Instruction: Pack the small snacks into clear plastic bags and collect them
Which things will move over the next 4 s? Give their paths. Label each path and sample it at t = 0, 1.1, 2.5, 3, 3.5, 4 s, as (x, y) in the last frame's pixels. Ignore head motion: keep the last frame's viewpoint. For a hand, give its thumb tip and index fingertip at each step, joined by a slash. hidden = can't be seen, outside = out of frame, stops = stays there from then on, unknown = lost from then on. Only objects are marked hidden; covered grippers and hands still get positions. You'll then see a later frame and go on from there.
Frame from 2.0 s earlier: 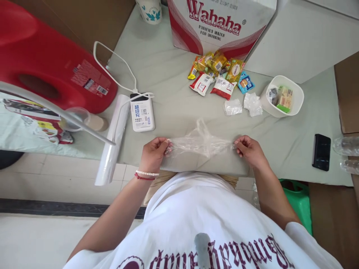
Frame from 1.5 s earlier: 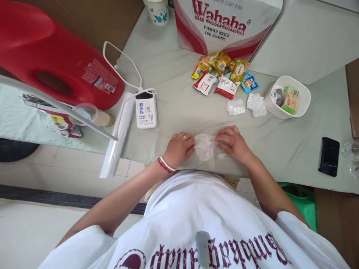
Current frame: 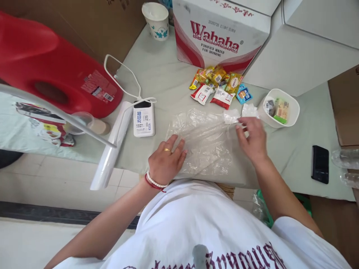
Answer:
clear plastic sheet: (205, 142) (201, 145) (204, 129) (204, 135) (199, 140) (208, 139)
red and white snack packet: (223, 98) (202, 141) (205, 138) (207, 138) (202, 140) (203, 140)
left hand: (185, 151)/(185, 139) (183, 156)/(184, 140) (182, 137)/(182, 127) (200, 142)/(206, 137) (178, 149)/(183, 147) (196, 142)/(195, 145)
right hand: (234, 129)/(233, 121) (204, 150)/(201, 134) (225, 117)/(223, 116) (203, 119)/(203, 118) (210, 147)/(197, 147) (207, 158)/(199, 150)

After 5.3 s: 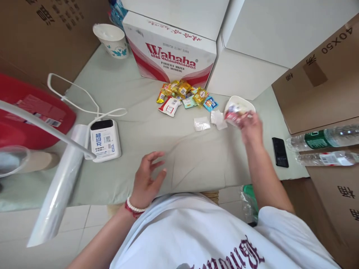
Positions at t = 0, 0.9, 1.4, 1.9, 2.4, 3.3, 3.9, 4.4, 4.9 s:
red and white snack packet: (236, 117) (237, 106) stops
clear plastic sheet: (219, 119) (218, 122) (177, 156) (173, 155) (167, 158) (169, 168) (158, 162) (182, 149) (178, 151)
left hand: (166, 169)/(161, 155) (149, 184)/(152, 182) (179, 153)/(178, 157) (158, 155)/(159, 157) (157, 156)/(162, 154) (158, 173)/(160, 174) (138, 174)/(135, 174) (179, 145)/(174, 138) (160, 135)/(161, 144)
right hand: (238, 112)/(235, 113) (217, 133)/(218, 134) (185, 154)/(190, 155) (198, 143)/(201, 145) (169, 144)/(175, 145) (167, 155)/(168, 146) (177, 151)/(181, 149) (186, 156)/(188, 154) (199, 159)/(199, 157)

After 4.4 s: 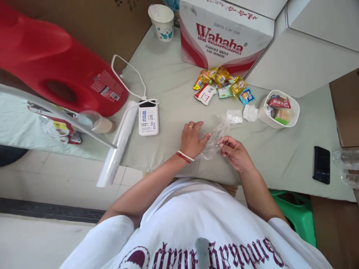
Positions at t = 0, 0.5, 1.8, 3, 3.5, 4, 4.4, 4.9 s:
clear plastic sheet: (214, 138) (210, 139) (205, 127) (212, 133) (207, 127) (220, 125) (210, 132) (208, 138)
left hand: (209, 134)/(205, 126) (196, 121)/(195, 129) (185, 115)/(183, 124) (194, 125)/(192, 127) (183, 107)/(179, 112) (211, 123)/(205, 122) (188, 125)/(183, 130) (185, 145)/(191, 138)
right hand: (219, 145)/(220, 144) (229, 151)/(228, 150) (225, 128)/(225, 129) (233, 123)/(237, 127) (234, 131)/(231, 130) (230, 133)/(231, 135) (232, 143)/(234, 147) (233, 150)/(234, 153)

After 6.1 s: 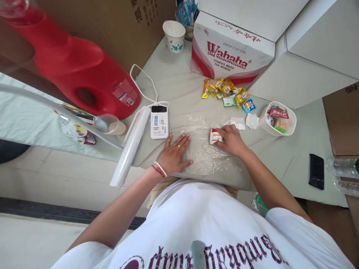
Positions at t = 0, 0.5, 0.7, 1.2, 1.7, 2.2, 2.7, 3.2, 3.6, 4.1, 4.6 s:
red and white snack packet: (217, 136) (211, 141) (210, 143) (209, 144) (209, 144) (207, 142) (206, 143) (215, 144) (218, 144) (222, 153) (277, 117)
clear plastic sheet: (208, 147) (208, 147) (208, 147) (209, 139) (210, 137) (203, 139) (212, 143) (217, 146) (216, 145) (218, 154) (276, 117)
left hand: (192, 160)/(192, 139) (189, 167)/(191, 145) (186, 176)/(192, 164) (184, 141)/(185, 143) (185, 131)/(187, 123) (203, 146)/(207, 144) (194, 139)/(189, 132) (209, 141)/(210, 140) (212, 143)/(207, 140) (214, 156)/(213, 145) (181, 158)/(181, 153)
right hand: (217, 142)/(213, 132) (212, 146)/(207, 133) (210, 154)/(210, 136) (234, 151)/(231, 152) (212, 123)/(212, 113) (213, 140)/(208, 136) (210, 154)/(200, 147) (225, 147)/(224, 138) (224, 143)/(220, 142) (230, 151)/(226, 147) (286, 120)/(285, 120)

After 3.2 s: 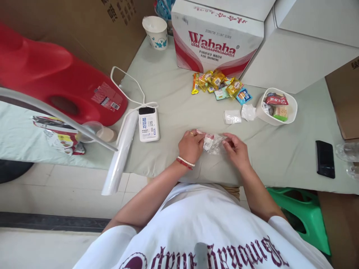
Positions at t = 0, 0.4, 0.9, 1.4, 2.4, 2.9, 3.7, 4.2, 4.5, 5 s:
red and white snack packet: (209, 141) (211, 141) (216, 151) (275, 105) (289, 113) stops
clear plastic sheet: (213, 143) (212, 142) (215, 152) (275, 106) hidden hidden hidden hidden hidden hidden
clear plastic sheet: (248, 112) (248, 112) (248, 112) (248, 112) (248, 112) (206, 139) (221, 140) (214, 149) (216, 153) (215, 141)
folded clear plastic sheet: hidden hidden hidden hidden (248, 112) (206, 139) (196, 140) (190, 141) stops
left hand: (203, 138)/(205, 138) (206, 140)/(202, 138) (208, 154)/(206, 142) (175, 159)/(175, 154) (181, 155)/(184, 155) (203, 142)/(199, 146) (194, 138)/(192, 140) (221, 150)/(215, 154) (215, 150)/(210, 157) (196, 149)/(194, 154)
right hand: (221, 144)/(220, 134) (218, 139)/(215, 139) (225, 147)/(222, 144) (286, 107)/(284, 107) (252, 121)/(250, 121) (209, 137)/(212, 142) (239, 139)/(238, 142) (220, 153)/(220, 158) (224, 153)/(224, 160) (227, 141)/(229, 145)

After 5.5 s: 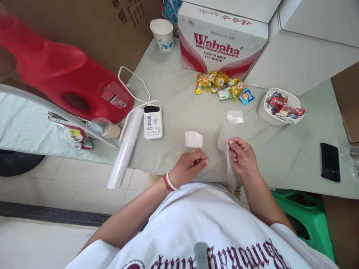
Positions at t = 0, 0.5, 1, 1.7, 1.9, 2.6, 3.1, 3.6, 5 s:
clear plastic sheet: (228, 155) (223, 150) (225, 159) (223, 157) (223, 159) (222, 153) (216, 146) (220, 144) (223, 139)
left hand: (209, 161)/(206, 168) (215, 140)/(208, 144) (220, 149)/(219, 153) (217, 150)/(213, 156) (214, 150)/(209, 155) (221, 152)/(216, 152) (204, 146)/(200, 152) (205, 162)/(202, 157) (225, 160)/(223, 163)
right hand: (228, 141)/(231, 144) (225, 145)/(230, 149) (228, 141)/(226, 144) (220, 152)/(221, 155) (225, 149)/(227, 153) (231, 142)/(224, 143) (235, 132)/(234, 138) (240, 122)/(239, 128) (224, 168)/(219, 172)

